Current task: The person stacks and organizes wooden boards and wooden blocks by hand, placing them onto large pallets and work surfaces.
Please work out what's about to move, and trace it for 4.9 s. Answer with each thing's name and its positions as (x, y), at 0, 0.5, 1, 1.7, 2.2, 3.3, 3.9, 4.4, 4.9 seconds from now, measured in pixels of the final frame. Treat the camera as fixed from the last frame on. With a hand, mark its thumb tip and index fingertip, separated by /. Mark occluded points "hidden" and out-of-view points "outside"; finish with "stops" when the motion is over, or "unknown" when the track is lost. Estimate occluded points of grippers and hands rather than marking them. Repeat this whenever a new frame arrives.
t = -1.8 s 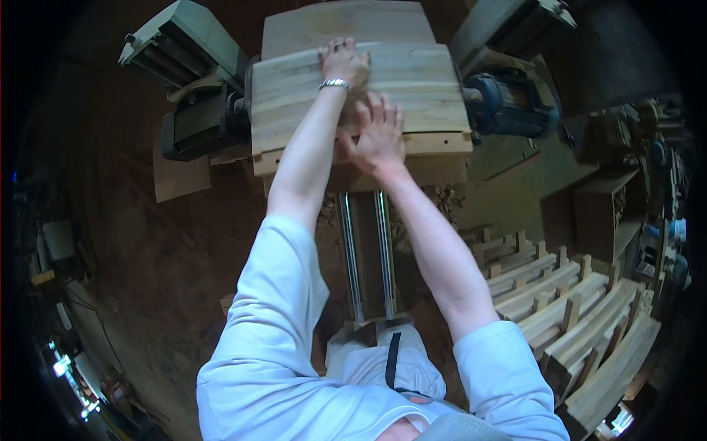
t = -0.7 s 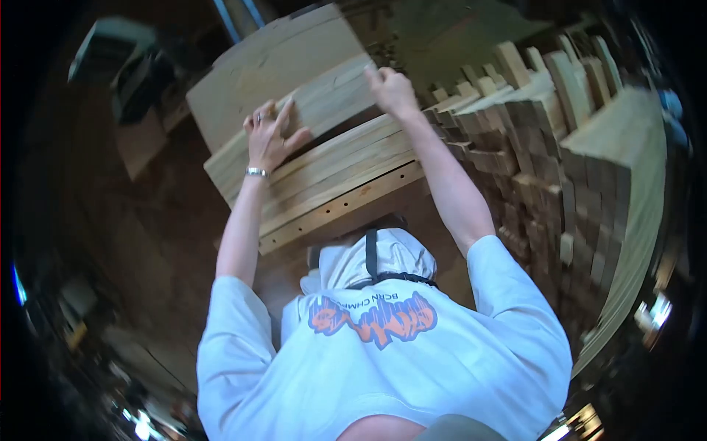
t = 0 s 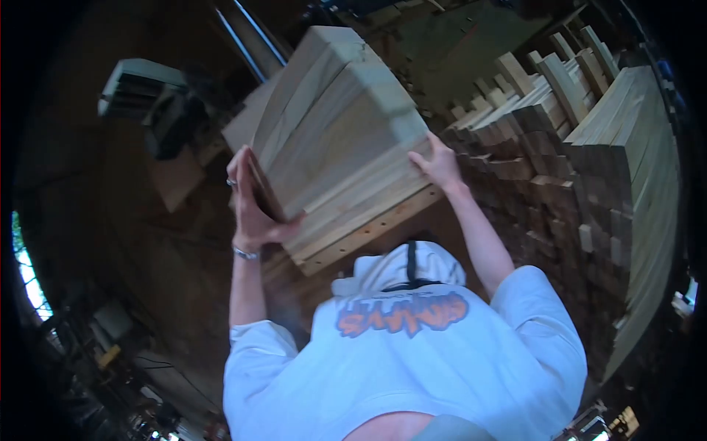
bundle of curved wooden boards: (320, 121) (511, 35) (600, 66) (608, 131) hidden hidden hidden hidden hidden
bundle of curved wooden boards: (359, 204) (347, 189) (347, 189) (347, 189) (337, 167) (648, 339) (645, 311) (645, 266) (609, 192)
left hand: (302, 212)/(247, 147) (535, 143)/outside (640, 48)/(626, 56) (505, 109)/(499, 63) (368, 204)/(361, 155) (643, 370)/(653, 375) (661, 310)/(674, 303) (658, 285)/(674, 274) (626, 120)/(648, 115)
right hand: (411, 155)/(427, 131) (420, 168)/(434, 151) (458, 221)/(457, 198) (436, 223)/(433, 202) (422, 248)/(425, 230) (630, 398)/(642, 382) (615, 369)/(627, 369) (618, 354)/(636, 346) (619, 323)/(645, 311)

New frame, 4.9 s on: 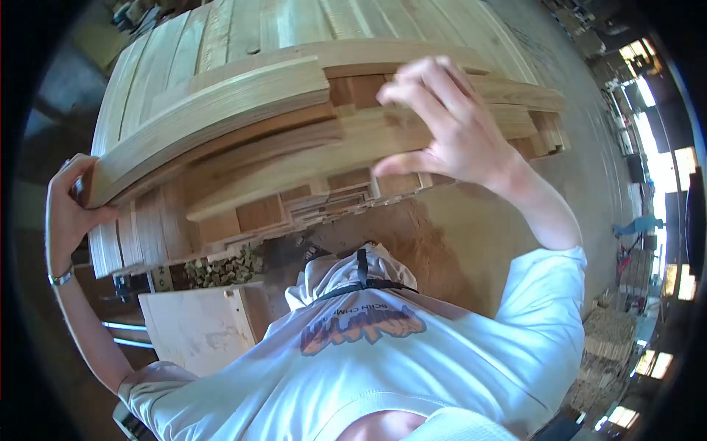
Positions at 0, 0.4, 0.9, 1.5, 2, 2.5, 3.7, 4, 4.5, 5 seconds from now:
bundle of curved wooden boards: (254, 121) (357, 101) (409, 95) (330, 115) (371, 120) hidden hidden hidden hidden hidden
bundle of pale wooden boards: hidden hidden hidden hidden hidden (453, 371) (445, 345) (463, 366) (408, 395) outside
bundle of pale wooden boards: hidden hidden hidden hidden hidden (431, 348) (431, 348) (431, 347) (432, 344) (463, 357)
left hand: (103, 219)/(98, 165) (143, 50)/(150, 24) (87, 128)/(83, 109) (71, 199)/(77, 191) (267, 266)/(252, 252) (439, 342)/(441, 339) (440, 344)/(437, 339) (456, 353)/(453, 348) (433, 344)/(432, 342) (471, 348)/(469, 344)
right hand: (384, 178)/(393, 92) (380, 168)/(367, 52) (554, 98)/(571, 111) (566, 100)/(559, 102) (437, 306)/(414, 304) (351, 328)/(344, 324) (420, 331)/(418, 326) (459, 344)/(448, 341) (417, 386)/(395, 385) (352, 425)/outside

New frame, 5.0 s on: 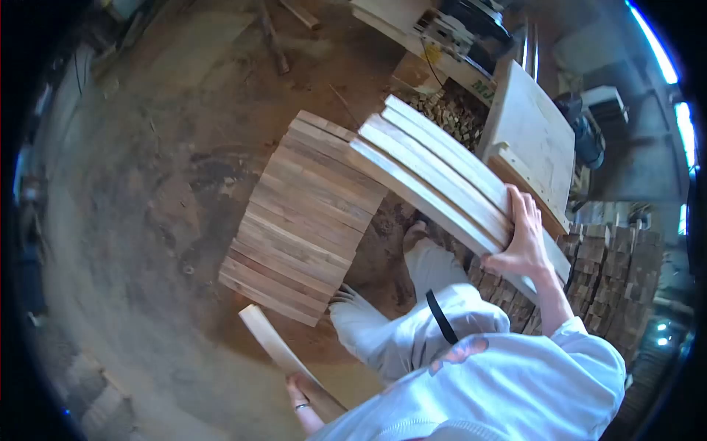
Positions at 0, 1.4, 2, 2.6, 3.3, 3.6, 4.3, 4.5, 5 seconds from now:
wooden sliding saw table: (530, 143) (530, 143) (530, 143) (538, 139) (539, 85) (538, 80) (536, 74) stops
bundle of pale wooden boards: (453, 187) (528, 182) (536, 175) (547, 168) (548, 91) (548, 83) (548, 78) (547, 82) (546, 76)
bundle of pale wooden boards: (289, 364) (515, 156) (526, 150) (542, 143) (543, 79) (543, 73) (541, 65) stops
left hand: (294, 377)/(289, 370) (552, 142)/(550, 123) (500, 87)/(480, 92) (543, 146)/(541, 131) (543, 73)/(539, 67) (542, 67)/(541, 60) stops
right hand: (491, 258)/(511, 187) (568, 200)/(556, 204) (569, 176)/(558, 181) (529, 172)/(540, 164) (537, 86)/(545, 85) (537, 76)/(545, 76) stops

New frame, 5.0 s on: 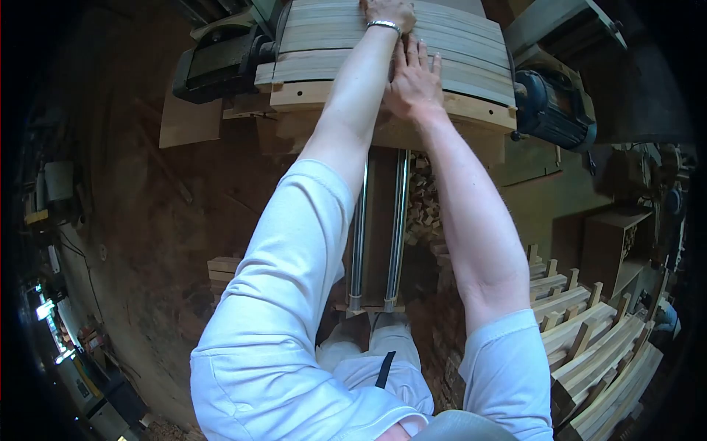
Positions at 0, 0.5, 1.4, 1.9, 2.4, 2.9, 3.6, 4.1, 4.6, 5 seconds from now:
wooden sliding saw table: (392, 53) (393, 42) (387, 210) (382, 201) stops
bundle of pale wooden boards: (392, 68) (391, 35) (375, 325) (388, 363) (388, 363) (388, 363) (394, 297) (427, 270) stops
bundle of pale wooden boards: (392, 22) (390, 7) (390, 257) (399, 297) (409, 279) outside outside hidden outside hidden
left hand: (408, 7)/outside outside (403, 285)/(409, 242) (381, 303)/(393, 259) (407, 296)/(442, 231) (379, 381)/(408, 353) (367, 341)/(402, 315) unknown
right hand: (378, 71)/(403, 38) (380, 40)/(400, 7) (476, 266)/(507, 263) (485, 288)/(502, 278) (370, 428)/(383, 401) outside outside unknown

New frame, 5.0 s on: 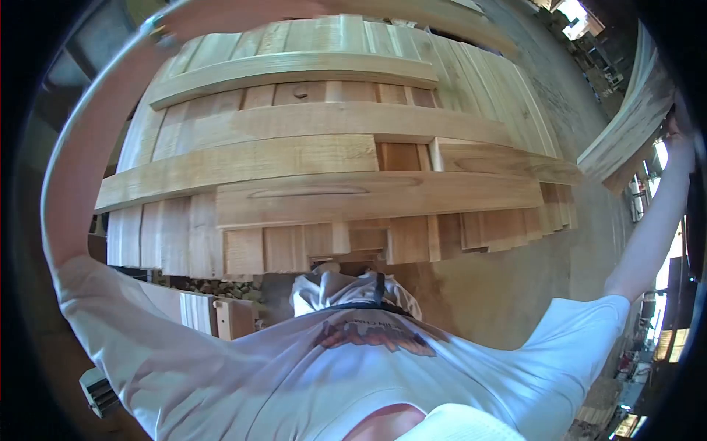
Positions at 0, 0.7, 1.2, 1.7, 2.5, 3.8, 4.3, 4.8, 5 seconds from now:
bundle of pale wooden boards: (630, 121) (592, 88) (486, 60) (412, 21) (308, 28) (337, 39) (355, 42) (335, 38) (329, 36)
left hand: (329, 9)/outside (528, 85)/(529, 62) (481, 55)/(473, 34) (354, 10)/outside (147, 81)/(163, 52) (320, 37)/(312, 11) (136, 72)/(130, 88) (141, 68)/(144, 76) (139, 65)/(117, 57)

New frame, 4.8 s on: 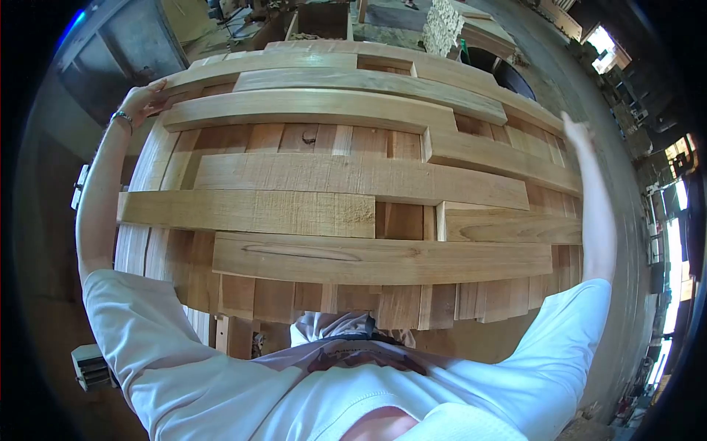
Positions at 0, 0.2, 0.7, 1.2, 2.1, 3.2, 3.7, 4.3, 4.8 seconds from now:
bundle of pale wooden boards: (199, 325) (199, 325) (199, 325) (199, 325) (199, 325) (196, 356) (170, 288) (157, 135) (152, 155)
left hand: (165, 79)/(168, 87) (162, 77)/(141, 66) (151, 292)/(101, 246) (298, 429)/(283, 431) (408, 421)/(414, 416) (262, 422)/(256, 420) unknown
right hand: (559, 111)/(569, 115) (456, 82)/(468, 51) (400, 76)/(418, 50) (350, 17)/outside outside/(324, 437) (193, 382)/(160, 377) unknown

